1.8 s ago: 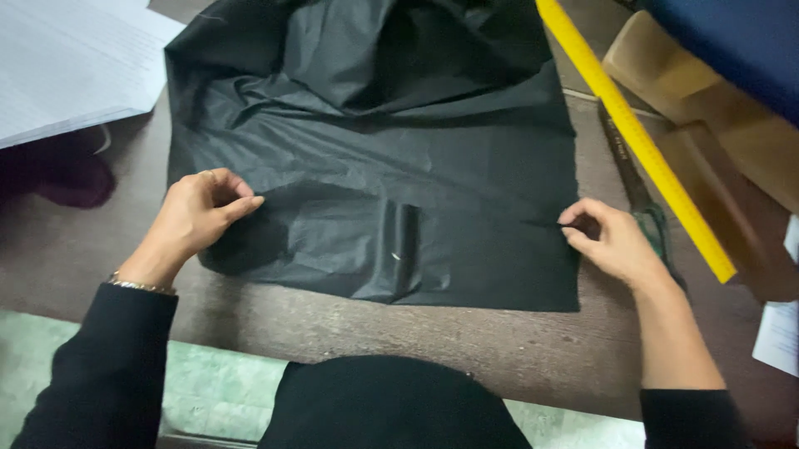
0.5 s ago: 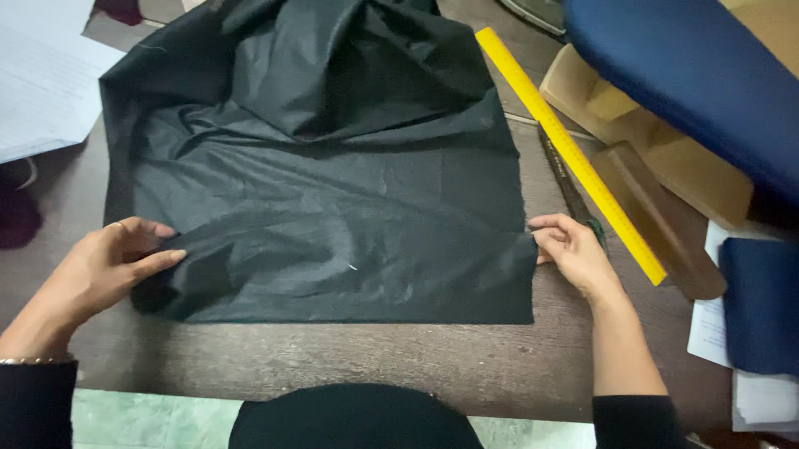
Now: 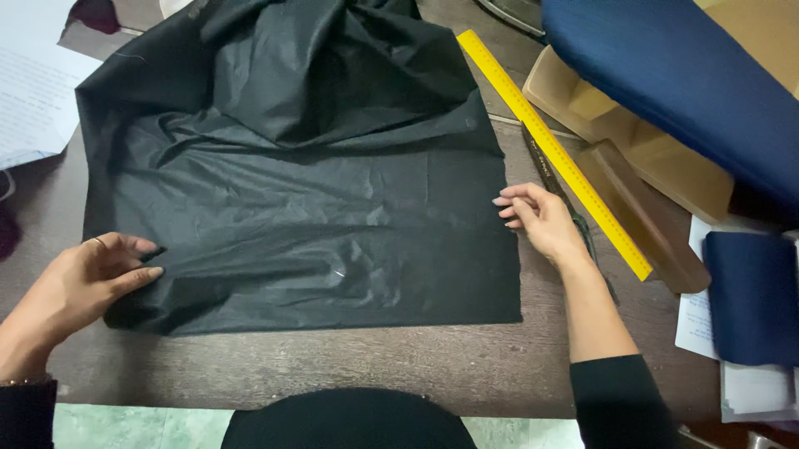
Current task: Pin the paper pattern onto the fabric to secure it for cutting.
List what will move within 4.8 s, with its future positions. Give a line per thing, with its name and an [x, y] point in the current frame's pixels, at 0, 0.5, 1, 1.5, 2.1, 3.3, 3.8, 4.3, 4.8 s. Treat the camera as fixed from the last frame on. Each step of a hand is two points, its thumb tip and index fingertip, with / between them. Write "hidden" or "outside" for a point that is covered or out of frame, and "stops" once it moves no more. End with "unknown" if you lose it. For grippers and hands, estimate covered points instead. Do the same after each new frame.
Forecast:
black fabric: [300, 165] [307, 164] [303, 158] [296, 161] [292, 160] [285, 152] [287, 153] [294, 153] [285, 156]
left hand: [156, 272]/[154, 257] [158, 251]/[153, 247] [215, 242]/[197, 234] [210, 243]/[189, 229] [214, 246]/[199, 241] [197, 236]/[187, 234] [193, 237]/[184, 230] [197, 228]/[186, 222] [202, 233]/[193, 225]
right hand: [512, 203]/[500, 197] [525, 204]/[516, 196] [529, 226]/[521, 216] [516, 213]/[513, 199] [518, 231]/[508, 221] [512, 237]/[513, 237] [507, 231]/[507, 234] [509, 224]/[508, 226] [500, 230]/[508, 223]

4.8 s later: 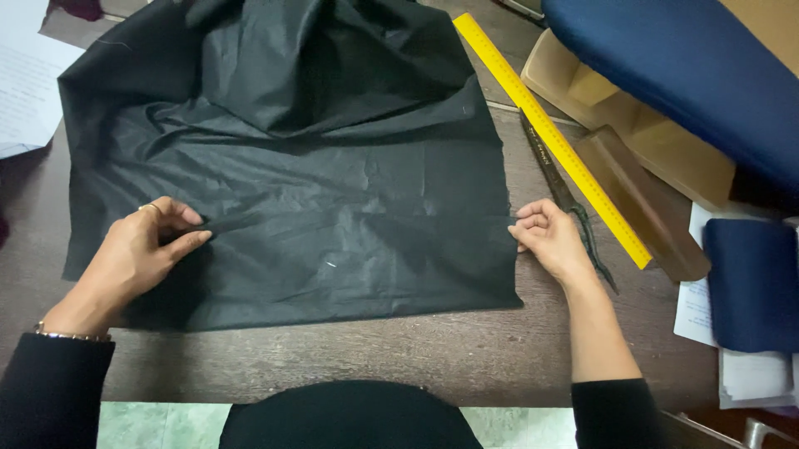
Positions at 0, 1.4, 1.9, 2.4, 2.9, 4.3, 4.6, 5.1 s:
black fabric: [290, 156] [302, 153] [306, 150] [312, 149] [311, 151] [285, 158] stops
left hand: [206, 236]/[197, 229] [163, 259]/[153, 228] [158, 267]/[147, 238] [165, 229]/[154, 218] [212, 221]/[202, 215] [353, 285]/[349, 235] [229, 271]/[202, 227] [374, 290]/[356, 235]
right hand: [511, 229]/[519, 222] [470, 250]/[481, 217] [470, 252]/[481, 217] [471, 252]/[482, 218] [471, 254]/[483, 220] [392, 271]/[391, 232] [502, 255]/[508, 220] [390, 270]/[397, 225]

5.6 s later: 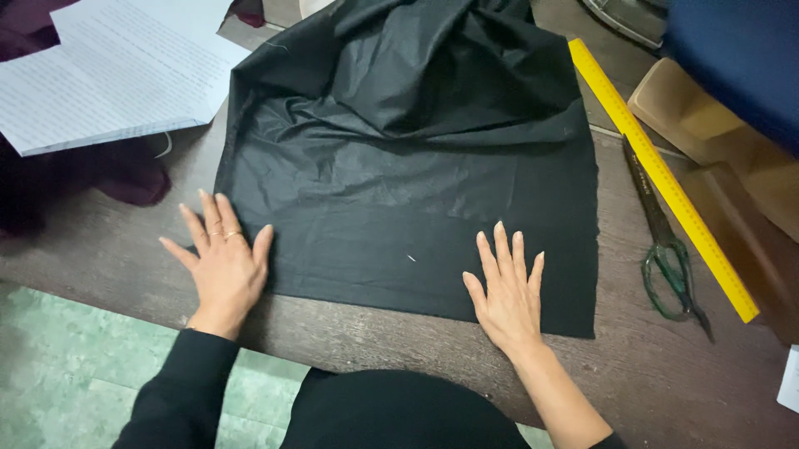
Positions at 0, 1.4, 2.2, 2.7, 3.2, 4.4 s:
printed paper pattern piece: [110, 87] [110, 87] [110, 87] [110, 87] [61, 69] [454, 229]
left hand: [272, 230]/[221, 199] [430, 271]/[427, 222] [275, 237]/[251, 195] [259, 244]/[219, 202] [133, 164]/[145, 168] [344, 259]/[353, 258]
right hand: [466, 275]/[479, 236] [511, 257]/[528, 220] [534, 272]/[552, 240] [638, 279]/[634, 263] [432, 216]/[418, 216] [563, 279]/[560, 275]

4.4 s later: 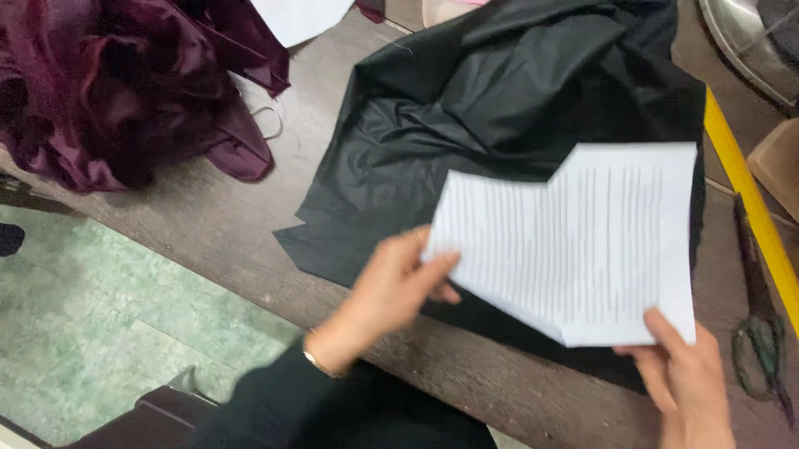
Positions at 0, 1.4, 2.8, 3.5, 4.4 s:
black fabric: [512, 150] [537, 145] [545, 167] [575, 181] [575, 181]
printed paper pattern piece: [577, 247] [632, 263] [609, 273] [578, 269] [550, 271]
left hand: [458, 255]/[459, 255] [433, 345]/[424, 343] [363, 271]/[363, 266] [369, 255]/[369, 246] [437, 255]/[429, 245]
right hand: [647, 312]/[640, 307] [672, 337]/[673, 320] [653, 343]/[653, 332] [630, 335]/[629, 325] [630, 356]/[627, 371]

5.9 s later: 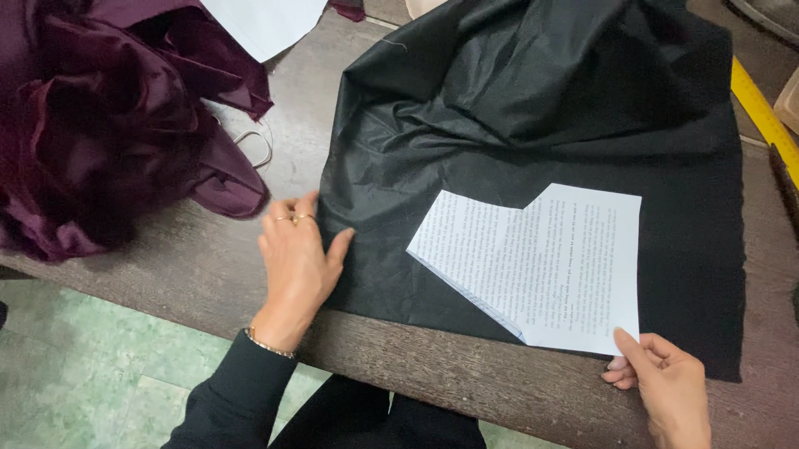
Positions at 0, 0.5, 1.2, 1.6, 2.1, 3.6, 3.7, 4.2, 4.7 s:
printed paper pattern piece: [539, 264] [540, 265] [541, 266] [543, 267] [542, 269] [531, 258] [530, 257] [524, 254] [529, 249]
left hand: [348, 232]/[311, 193] [356, 239]/[340, 228] [375, 267]/[369, 266] [386, 280]/[379, 280] [390, 276]/[383, 274] [345, 245]/[351, 222] [330, 239]/[336, 215] [453, 320]/[466, 285] [504, 352]/[531, 329]

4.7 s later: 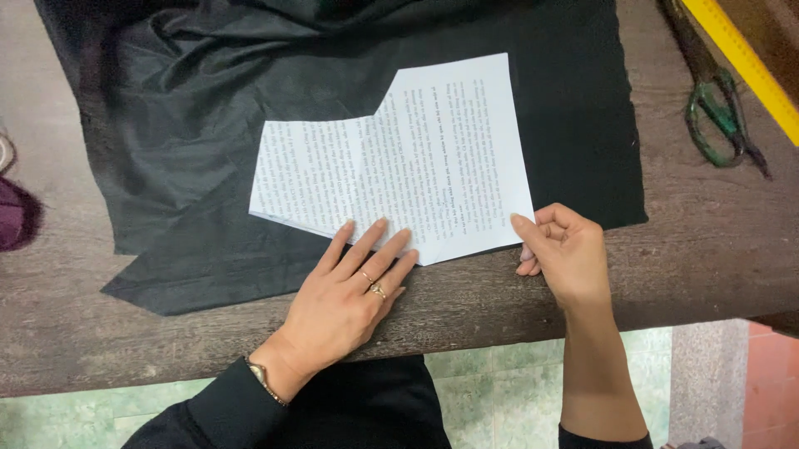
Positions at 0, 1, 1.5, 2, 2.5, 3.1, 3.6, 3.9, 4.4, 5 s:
right hand: [513, 219]/[521, 233] [518, 213]/[531, 224] [515, 217]/[533, 232] [512, 222]/[530, 234] [519, 221]/[536, 233] [524, 217]/[541, 234] stops

